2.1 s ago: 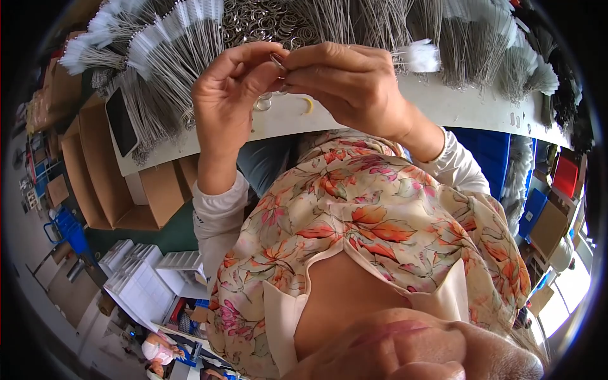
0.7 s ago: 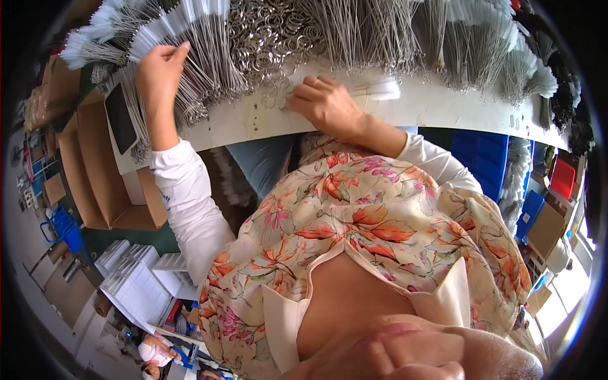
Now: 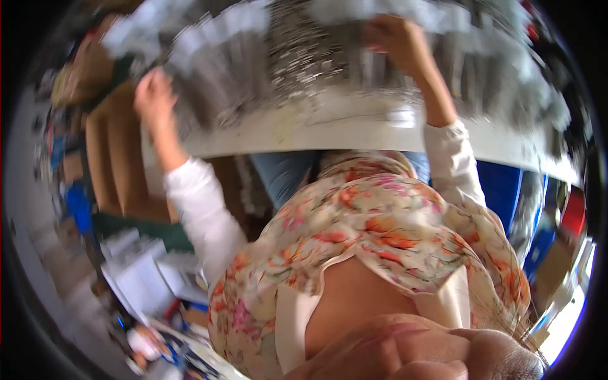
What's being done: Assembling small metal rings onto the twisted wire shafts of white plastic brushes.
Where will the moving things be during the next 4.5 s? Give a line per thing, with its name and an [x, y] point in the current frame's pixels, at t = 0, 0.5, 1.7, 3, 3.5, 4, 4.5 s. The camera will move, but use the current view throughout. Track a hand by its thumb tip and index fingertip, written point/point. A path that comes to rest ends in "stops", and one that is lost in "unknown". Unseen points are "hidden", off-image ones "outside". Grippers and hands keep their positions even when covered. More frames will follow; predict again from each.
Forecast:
metal ring: [308, 122] [308, 122] [308, 122] hidden [301, 120] [308, 111] [332, 95]
bunch of white wire brushes: [366, 117] [366, 117] [366, 117] [366, 117] [366, 117] [321, 114] [345, 105]
bunch of white wire brushes: [163, 65] [152, 93] [255, 57] [335, 116] [459, 143] [327, 121] [346, 80]
left hand: [160, 75]/[160, 73] [161, 101]/[161, 106] [242, 56]/[260, 52] [340, 127]/[330, 108] [303, 120]/[294, 119] [294, 106]/[304, 93] [320, 100]/[325, 73]
right hand: [365, 30]/[366, 29] [484, 47]/[484, 52] unknown

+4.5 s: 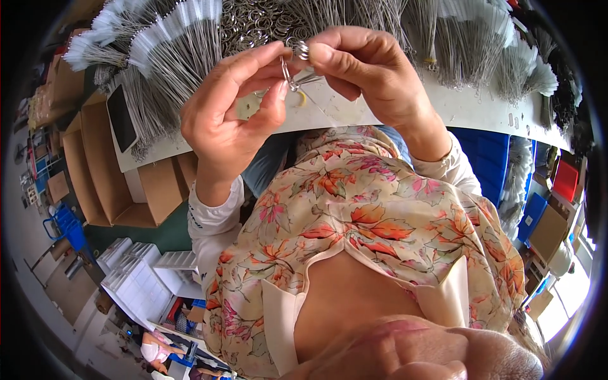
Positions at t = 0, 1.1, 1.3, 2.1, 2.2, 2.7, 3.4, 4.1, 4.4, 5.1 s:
metal ring: [286, 71] [269, 48] [256, 47] [169, 151] [199, 148] hidden hidden hidden hidden hidden
bunch of white wire brushes: [304, 81] [278, 66] [281, 78] [170, 202] hidden hidden hidden hidden hidden hidden
bunch of white wire brushes: [304, 52] [282, 51] [275, 59] hidden hidden hidden hidden hidden hidden hidden
left hand: [279, 79]/[279, 48] [254, 45]/[259, 37] [227, 40]/[249, 27] [151, 164]/[164, 158] [188, 152]/[193, 152] [266, 183]/[261, 182] [120, 9]/[130, 4] outside outside outside
right hand: [315, 58]/[299, 65] [296, 51]/[287, 49] [289, 60]/[277, 58] [227, 131]/[218, 124] [249, 124]/[241, 121] [277, 123]/[271, 118] [331, 14]/[319, 5] outside unknown

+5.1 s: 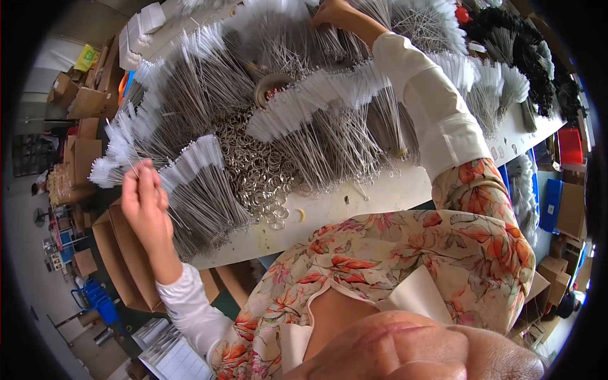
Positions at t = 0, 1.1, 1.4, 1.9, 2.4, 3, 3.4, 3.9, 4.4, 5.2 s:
bunch of white wire brushes: [133, 168] [172, 225] [197, 194] [248, 139] [354, 152] [373, 223] [411, 171] [286, 190] [351, 163] [276, 209]
metal ring: hidden hidden hidden hidden hidden hidden [291, 166] [281, 182] [275, 209] [264, 198]
left hand: [143, 168]/[149, 161] [183, 233]/[196, 225] [197, 208]/[212, 199] [271, 181]/[263, 171] [320, 213]/[317, 200] [331, 240]/[325, 236] [289, 174]/[284, 172] [275, 195]/[278, 190] [270, 235]/[266, 221] [249, 229]/[248, 214]
right hand: [315, 23]/[316, 22] outside outside [263, 197]/[248, 185] [340, 179]/[342, 182] [330, 238]/[335, 242] [354, 205]/[357, 202] [288, 216]/[285, 211] [298, 236]/[283, 237] [273, 230]/[272, 230]

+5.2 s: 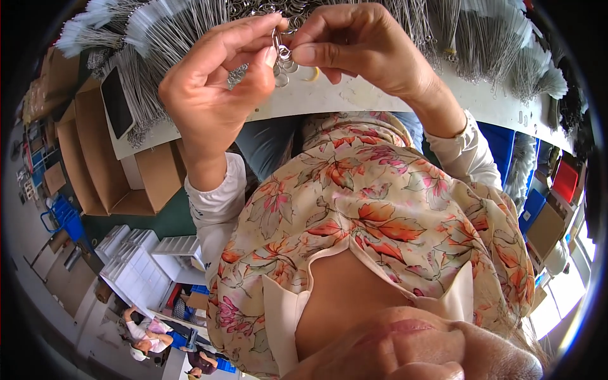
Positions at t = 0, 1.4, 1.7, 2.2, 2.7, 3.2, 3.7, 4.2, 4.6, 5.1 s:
bunch of white wire brushes: [286, 63] [359, 72] stops
metal ring: [277, 40] [283, 82] [283, 82] [283, 82] [283, 82] [283, 82] [283, 82] hidden hidden hidden
bunch of white wire brushes: hidden hidden hidden [99, 69] [115, 88] [111, 84] [81, 72] [243, 32] [395, 58] [374, 82]
left hand: [254, 48]/[265, 16] [158, 29]/[156, 30] [200, 14]/[195, 19] [121, 68]/[118, 73] [128, 90]/[127, 92] [124, 97]/[121, 102] [94, 84]/[117, 68] outside [361, 56]/[373, 25] [354, 84]/[348, 59]
right hand: [300, 54]/[293, 58] outside [498, 23]/[494, 19] [510, 37]/[499, 24] [473, 20]/[476, 19] [563, 81]/[562, 79] unknown

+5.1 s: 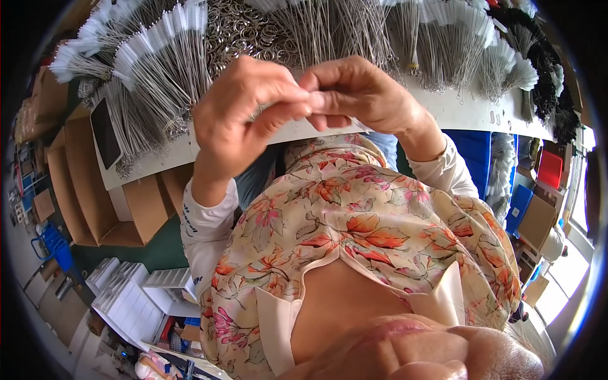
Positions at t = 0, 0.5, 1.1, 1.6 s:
bunch of white wire brushes: [328, 106] [417, 112] [364, 104] [348, 104]
left hand: [310, 110]/[301, 89] [258, 115]/[247, 117] [245, 121]/[250, 100] [237, 115]/[247, 98]
right hand: [306, 101]/[303, 116] [374, 109]/[364, 102] [301, 114]/[298, 110] [295, 115]/[293, 110]

